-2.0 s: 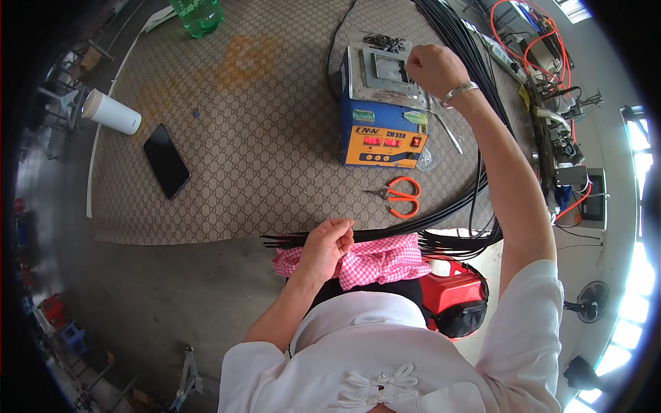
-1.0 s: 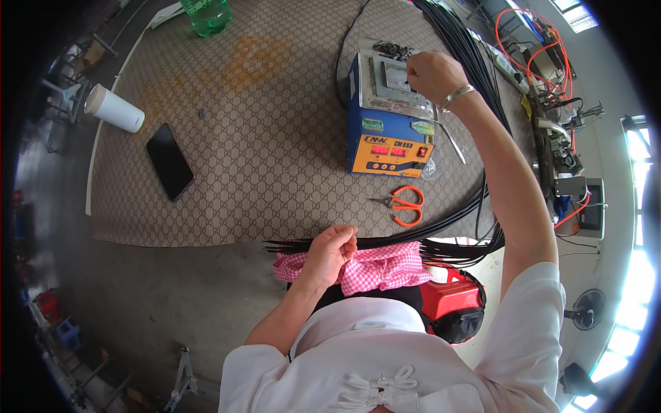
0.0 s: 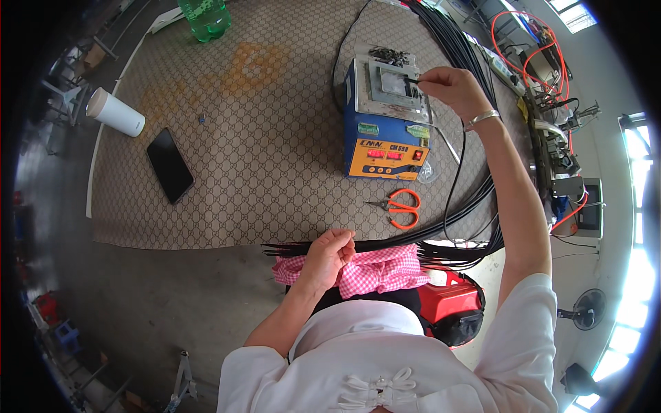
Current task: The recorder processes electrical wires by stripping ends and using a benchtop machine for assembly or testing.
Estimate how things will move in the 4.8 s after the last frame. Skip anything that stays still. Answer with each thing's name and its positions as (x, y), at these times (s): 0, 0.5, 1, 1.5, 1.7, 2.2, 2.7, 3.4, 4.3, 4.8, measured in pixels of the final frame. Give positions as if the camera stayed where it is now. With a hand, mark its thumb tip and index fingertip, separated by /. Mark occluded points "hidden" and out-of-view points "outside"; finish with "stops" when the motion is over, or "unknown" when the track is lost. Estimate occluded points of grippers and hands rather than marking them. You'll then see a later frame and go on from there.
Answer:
black cable with stripped end: (461, 160) (469, 174) (467, 179) (446, 181) (440, 205) (442, 226) (436, 231) (429, 244) (394, 273) (395, 273)
orange-handled scissors: (396, 206) (396, 206) (396, 206) (396, 206) (396, 206) (396, 206) (396, 206) (396, 206) (420, 223) (420, 232)
left hand: (347, 233)/(352, 235) (346, 233)/(352, 235) (346, 234)/(351, 235) (364, 215)/(371, 215) (377, 183)/(389, 180) (404, 164)/(418, 164) (408, 173)/(419, 169) (415, 193)/(420, 188) (385, 223)/(388, 203) (386, 227)/(390, 213)
right hand: (422, 82)/(422, 83) (420, 83)/(417, 83) (420, 84)/(414, 84) (430, 122)/(424, 119) (431, 149)/(425, 143) (425, 175)/(421, 167) (429, 178)/(423, 173) (418, 206)/(416, 200) (422, 220)/(400, 214) (416, 233)/(398, 224)

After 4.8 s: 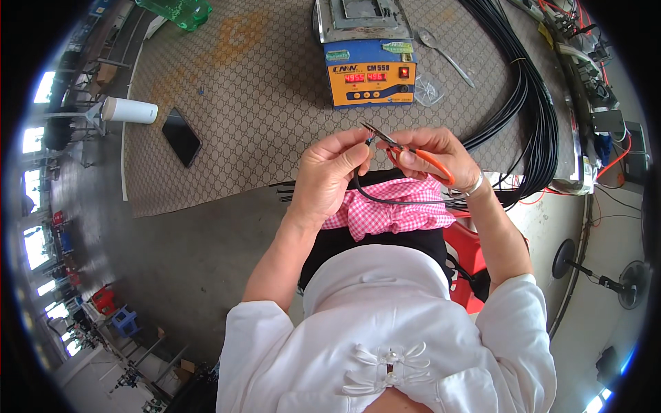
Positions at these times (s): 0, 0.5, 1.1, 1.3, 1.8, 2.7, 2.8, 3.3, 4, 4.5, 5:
black cable with stripped end: (380, 200) (380, 201) (383, 207) (387, 209) (384, 159) (433, 191) (446, 153) (454, 104) (441, 100) (426, 167) (466, 222)
orange-handled scissors: (407, 152) (407, 152) (405, 145) (395, 149) (399, 136) stops
left hand: (361, 147)/(368, 133) (362, 148)/(369, 133) (359, 144)/(369, 136) (359, 144)/(369, 137) (363, 141)/(369, 134) (350, 111)/(365, 112) (346, 119)/(360, 117) (349, 139)/(359, 136) (348, 134)/(357, 131) (372, 109)/(378, 95) (379, 175)/(384, 169)
right hand: (401, 153)/(383, 145) (399, 155)/(384, 146) (393, 149)/(386, 136) (395, 144)/(388, 127) (382, 164)/(388, 159) (399, 123)/(399, 120) (404, 82)/(402, 72) (396, 18)/(396, 12) (395, 21)/(391, 23) (411, 89)/(403, 82) (457, 198)/(458, 193)

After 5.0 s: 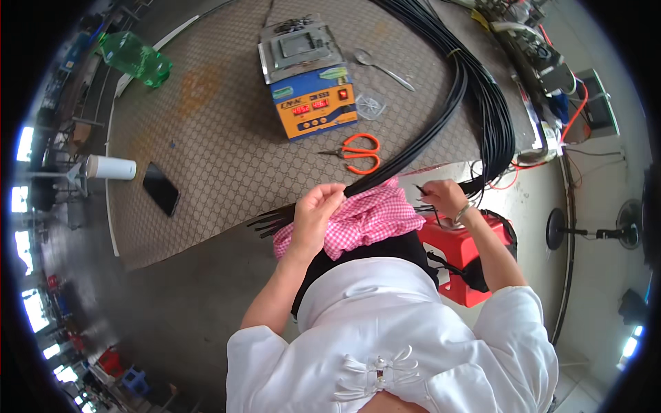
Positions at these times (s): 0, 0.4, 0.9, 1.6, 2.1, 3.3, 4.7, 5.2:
black cable with stripped end: hidden hidden (427, 141) (447, 115) (374, 209) (365, 198) (369, 209) (376, 201)
left hand: (339, 192)/(343, 186) (358, 205)/(359, 200) (380, 192)/(381, 171) (367, 189)/(365, 173) (352, 215)/(350, 208) (360, 178)/(350, 184) (346, 192)/(346, 195) (353, 192)/(360, 186)
right hand: (424, 199)/(425, 194) (426, 176)/(426, 176) (432, 135)/(429, 144) (455, 107)/(456, 120) (400, 184)/(401, 171) (367, 182)/(377, 191) (379, 208)/(380, 214) (384, 197)/(380, 206)

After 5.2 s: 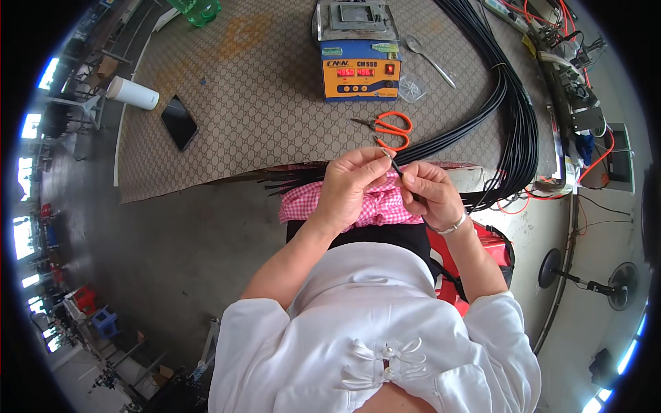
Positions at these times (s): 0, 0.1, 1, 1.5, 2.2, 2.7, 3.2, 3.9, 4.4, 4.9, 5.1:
left hand: (383, 159)/(390, 156) (384, 161)/(390, 156) (388, 151)/(395, 148) (386, 147)/(392, 146) (386, 161)/(387, 154) (377, 154)/(382, 148) (368, 144)/(382, 156) (369, 147)/(381, 157) (368, 148)/(378, 161) (373, 156)/(387, 154) (380, 160)/(386, 154)
right hand: (411, 173)/(405, 182) (412, 174)/(407, 183) (409, 172)/(410, 177) (412, 171)/(408, 175) (400, 177)/(405, 177) (398, 175)/(404, 177) (398, 175)/(403, 177) (398, 177)/(403, 177) (397, 179)/(398, 178) (408, 172)/(400, 181) (410, 171)/(401, 182)

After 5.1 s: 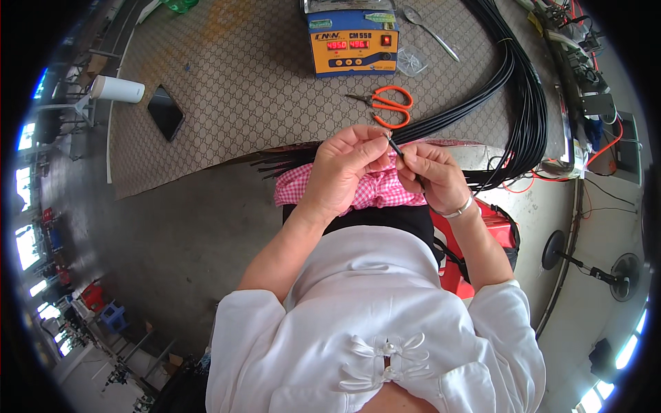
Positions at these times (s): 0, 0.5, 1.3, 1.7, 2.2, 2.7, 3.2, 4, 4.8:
black cable with stripped end: (401, 155) (403, 155) (393, 154) (393, 147) (396, 144) (393, 145) (394, 139) (393, 138) (407, 124)
left hand: (377, 140)/(383, 133) (367, 137)/(375, 134) (372, 137)/(374, 133) (371, 135)/(376, 142) (363, 126)/(379, 132) (370, 134)/(375, 129) (366, 126)/(375, 125) (369, 122)/(379, 128) (381, 109)/(391, 112)
right hand: (410, 152)/(400, 164) (415, 149)/(404, 164) (397, 159)/(398, 156) (396, 151)/(398, 151) (402, 149)/(401, 149) (399, 152)/(401, 151) (401, 145)/(403, 144) (400, 145)/(401, 143) (417, 129)/(417, 131)

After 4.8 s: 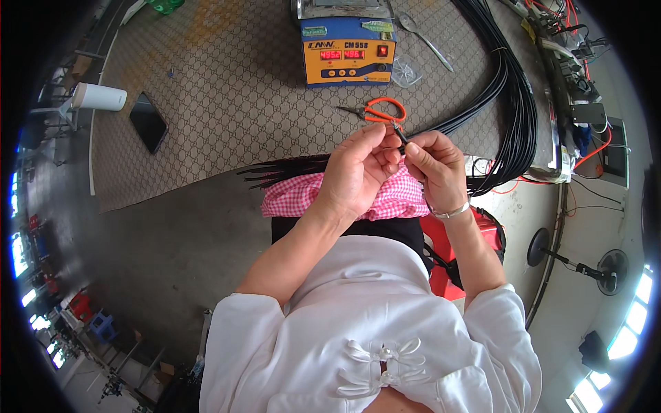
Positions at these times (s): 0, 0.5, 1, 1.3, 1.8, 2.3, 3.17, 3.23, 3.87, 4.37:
black cable with stripped end: (404, 141) (408, 131) (477, 153) (487, 161) (491, 143) (478, 87) (475, 86) (475, 86) (478, 81) (483, 83)
left hand: (377, 126)/(388, 129) (363, 114)/(371, 120) (357, 132)/(363, 133) (357, 138)/(362, 137) (349, 140)/(354, 140) (341, 138)/(345, 140) stops
right hand: (413, 147)/(412, 147) (413, 135)/(414, 135) (436, 83)/(440, 82) (432, 76)/(438, 76) (443, 62)/(446, 60) outside outside outside outside outside

